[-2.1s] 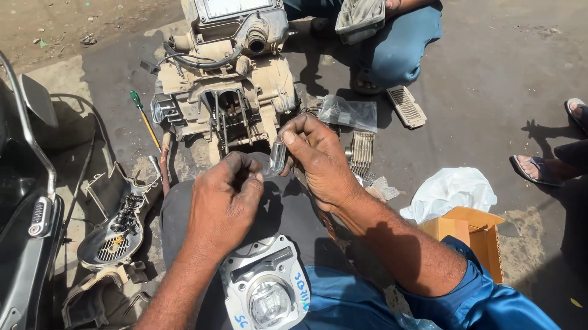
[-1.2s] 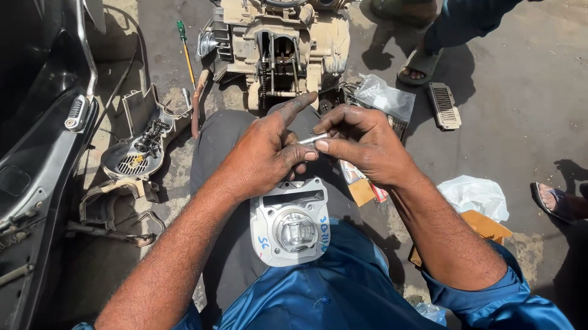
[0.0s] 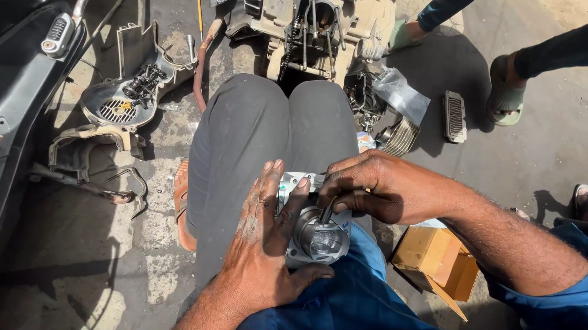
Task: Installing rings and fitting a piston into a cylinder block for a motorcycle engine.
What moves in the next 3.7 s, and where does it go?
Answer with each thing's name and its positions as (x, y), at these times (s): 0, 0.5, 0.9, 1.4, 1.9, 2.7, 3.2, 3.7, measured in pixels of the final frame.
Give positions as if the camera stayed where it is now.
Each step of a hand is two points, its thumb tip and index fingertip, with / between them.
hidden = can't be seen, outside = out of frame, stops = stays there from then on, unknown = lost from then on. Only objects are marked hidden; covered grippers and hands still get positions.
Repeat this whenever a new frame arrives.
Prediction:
silver cylinder block with piston: (312, 222) (310, 224) (309, 223) (308, 221) (310, 218) (301, 208) (305, 198) (337, 198)
steel piston pin: (327, 212) (326, 224) (327, 226) (323, 219) (319, 215) hidden hidden (325, 183)
left hand: (329, 271)/(302, 180) (336, 270)/(318, 209) (334, 273)/(315, 221) (333, 272)/(311, 215) (329, 264)/(314, 208) (315, 247)/(289, 214) (299, 201)/(287, 176) (358, 218)/(324, 150)
right hand: (337, 212)/(325, 205) (343, 229)/(322, 220) (334, 225)/(323, 227) (327, 209)/(315, 209) (315, 205)/(307, 194) (328, 246)/(332, 213) (340, 233)/(331, 175) (402, 220)/(396, 199)

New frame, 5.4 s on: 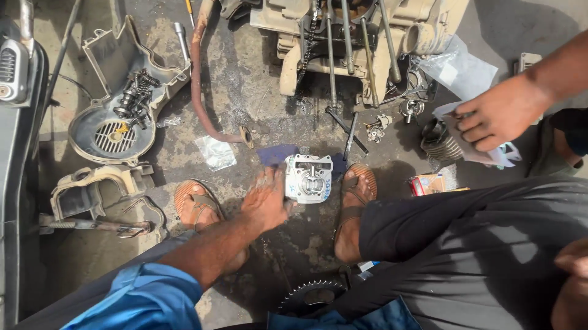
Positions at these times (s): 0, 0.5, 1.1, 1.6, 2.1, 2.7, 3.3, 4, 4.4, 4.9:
silver cylinder block with piston: (309, 179) (288, 167) stops
translucent plastic pouch: (473, 136) (473, 136) (473, 136) (473, 136) outside (463, 146) (297, 158) (302, 149) (306, 128) (297, 118)
brown cardboard square: (394, 150) (394, 150) (394, 150) (394, 150) (577, 33) (445, 131) (291, 145) (298, 135) (295, 113) (284, 99)
left hand: (298, 205)/(282, 164) (316, 290)/(321, 281) (299, 258)/(295, 244) (282, 222)/(292, 184) (268, 222)/(273, 186) (490, 187)/(490, 157) (302, 197)/(303, 175) (295, 163)/(306, 161) (320, 189)/(317, 163) (322, 198)/(330, 140)

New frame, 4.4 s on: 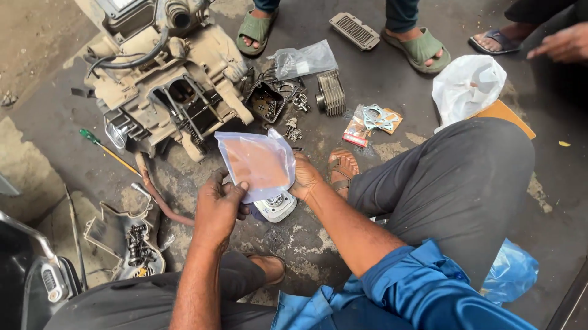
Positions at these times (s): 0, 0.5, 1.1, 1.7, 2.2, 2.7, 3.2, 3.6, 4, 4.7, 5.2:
translucent plastic pouch: (256, 164) (248, 162) (234, 160) (241, 169) (250, 160) (284, 145) (295, 137) (296, 144) (280, 148) (269, 145) (294, 129)
brown cardboard square: (254, 162) (247, 159) (230, 159) (265, 174) (285, 156) (317, 138) (320, 133) (316, 140) (335, 127) (304, 152) (314, 147)
left hand: (245, 183)/(241, 172) (242, 185)/(220, 151) (219, 176)/(208, 171) (213, 181)/(213, 179) (227, 183)/(227, 175) (278, 166)/(265, 158) (293, 160)/(283, 149) (292, 160)/(282, 152) (276, 165)/(270, 158) (264, 165)/(263, 150) (274, 144)/(264, 136)
right hand: (278, 157)/(270, 153) (271, 156)/(267, 142) (266, 159)/(265, 153) (277, 170)/(270, 167) (296, 155)/(296, 150) (322, 132)/(331, 125) (321, 125)/(329, 117) (314, 133)/(324, 126) (332, 113)/(339, 102) (312, 151)/(307, 144) (305, 135)/(297, 132)

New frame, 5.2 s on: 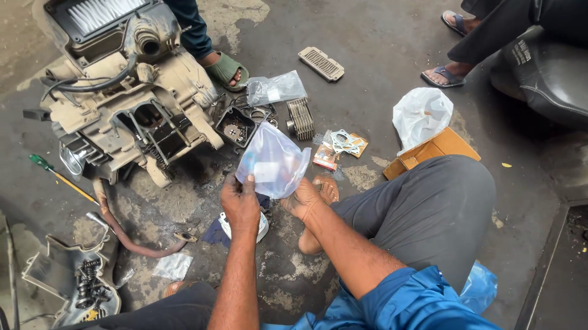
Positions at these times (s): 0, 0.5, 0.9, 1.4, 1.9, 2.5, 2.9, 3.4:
silver cylinder block with piston: (244, 226) (244, 226) (244, 226) (244, 226) (244, 226) (261, 226) (264, 222) (266, 168)
translucent plastic pouch: (273, 161) (267, 163) (259, 169) (263, 159) (279, 265) (286, 264) stops
left hand: (254, 178)/(244, 169) (247, 175)/(247, 174) (243, 178)/(244, 178) (247, 167)/(246, 164) (263, 239)/(256, 233) (264, 220)/(232, 201) (258, 212)/(230, 203) (254, 203)/(202, 176)
right hand: (285, 168)/(276, 164) (285, 167)/(276, 164) (279, 180)/(274, 171) (288, 173)/(276, 170) (307, 155)/(305, 158) (292, 185)/(289, 182) (301, 162)/(301, 157) (305, 224)/(307, 213)

